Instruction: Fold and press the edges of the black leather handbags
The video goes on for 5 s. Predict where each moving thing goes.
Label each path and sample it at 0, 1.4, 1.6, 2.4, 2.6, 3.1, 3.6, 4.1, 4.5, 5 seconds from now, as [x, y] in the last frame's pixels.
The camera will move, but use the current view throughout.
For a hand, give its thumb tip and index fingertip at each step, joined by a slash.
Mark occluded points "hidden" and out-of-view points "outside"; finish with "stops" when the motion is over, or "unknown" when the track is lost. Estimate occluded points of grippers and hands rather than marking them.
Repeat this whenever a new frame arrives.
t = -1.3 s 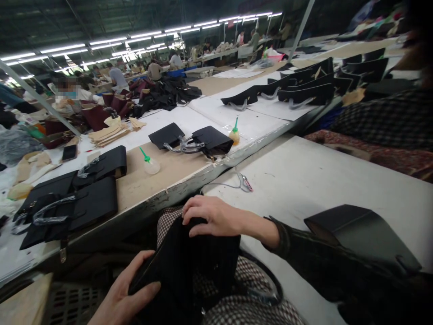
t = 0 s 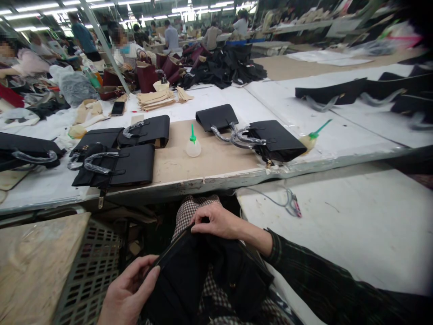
black leather handbag: [202, 273] [206, 264] [206, 263] [211, 261] [214, 261] [213, 263] [212, 261] [214, 257] [220, 262] [230, 281]
left hand: [160, 270]/[159, 261] [189, 228]/[187, 236] [190, 230]/[187, 236] [203, 224]/[203, 229] [203, 227]/[206, 230] [202, 230]/[203, 236] [204, 228]/[205, 234] [210, 221]/[203, 228] [211, 231]/[207, 231] [196, 255]/[213, 244]
right hand: [194, 230]/[195, 228] [201, 231]/[204, 230] [205, 226]/[209, 228] [208, 223]/[213, 227] [209, 227]/[212, 228] [209, 227]/[212, 228] [211, 225]/[214, 226] [217, 223]/[218, 222] [263, 271]/[255, 241] [268, 278]/[257, 264]

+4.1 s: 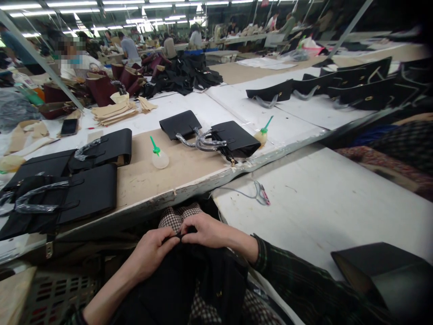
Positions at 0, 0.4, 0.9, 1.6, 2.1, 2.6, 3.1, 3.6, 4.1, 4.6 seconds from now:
black leather handbag: [186, 280] [192, 285] [201, 305] [209, 303] [209, 311] [212, 315] [213, 318] [201, 309] [197, 317] [191, 295]
left hand: [179, 239]/[173, 249] [181, 250]/[178, 251] [162, 288]/[182, 267] [194, 261]/[190, 272] [196, 271]/[192, 277] [200, 271]/[190, 286] [193, 274]/[192, 271] [171, 270]/[174, 270] [172, 269]/[173, 268] [172, 260]/[162, 267]
right hand: [187, 239]/[188, 237] [232, 281]/[223, 248] [236, 287]/[227, 274] [229, 267]/[225, 275] [221, 273]/[226, 282] [222, 278]/[223, 285] [210, 277]/[218, 281] [198, 262]/[185, 254] [178, 264]/[179, 268] [189, 261]/[186, 269]

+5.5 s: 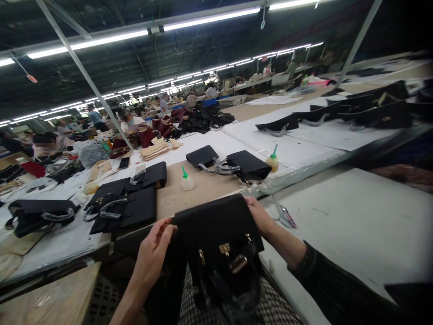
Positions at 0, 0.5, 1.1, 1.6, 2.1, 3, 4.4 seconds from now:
black leather handbag: [218, 248] [227, 278] [212, 287] [189, 287] [192, 281] [192, 293] [197, 273]
left hand: [174, 229]/[173, 220] [199, 278]/[201, 279] [197, 298]/[196, 300] [168, 286]/[165, 293] [171, 281]/[167, 289] [167, 293]/[170, 303] [188, 249]/[191, 250]

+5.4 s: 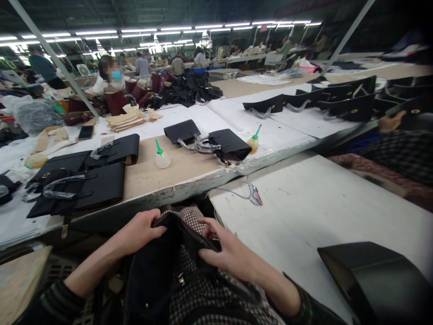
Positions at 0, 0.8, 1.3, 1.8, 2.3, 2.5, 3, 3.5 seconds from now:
black leather handbag: [173, 262] [186, 253] [187, 252] [197, 268] [198, 267] stops
left hand: [166, 229]/[159, 230] [170, 238]/[180, 232] [176, 232]/[180, 235] [186, 240]/[183, 245] [193, 237]/[193, 245] [193, 240]/[192, 248] [195, 240]/[195, 245] [179, 231]/[176, 241]
right hand: [205, 255]/[198, 222] [213, 239]/[206, 234] [213, 235]/[209, 235] [219, 241]/[212, 244] [200, 240]/[204, 246] [217, 243]/[215, 249] [232, 248]/[224, 251] [230, 246]/[222, 252]

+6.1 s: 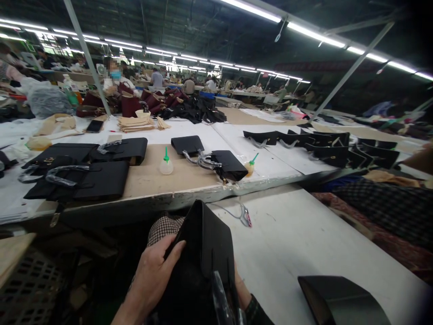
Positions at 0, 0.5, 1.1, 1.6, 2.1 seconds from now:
black leather handbag: [202, 262] [200, 261] [198, 254] stops
left hand: [182, 242]/[183, 244] [177, 243]/[176, 240] [172, 237]/[172, 235] [175, 232]/[173, 235] [175, 230]/[172, 234]

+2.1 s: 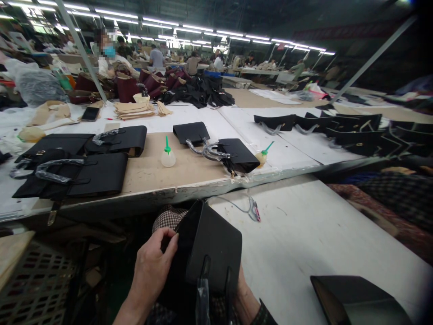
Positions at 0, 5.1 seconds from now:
black leather handbag: [357, 301] [400, 282]
right hand: [226, 243]/[219, 249] outside

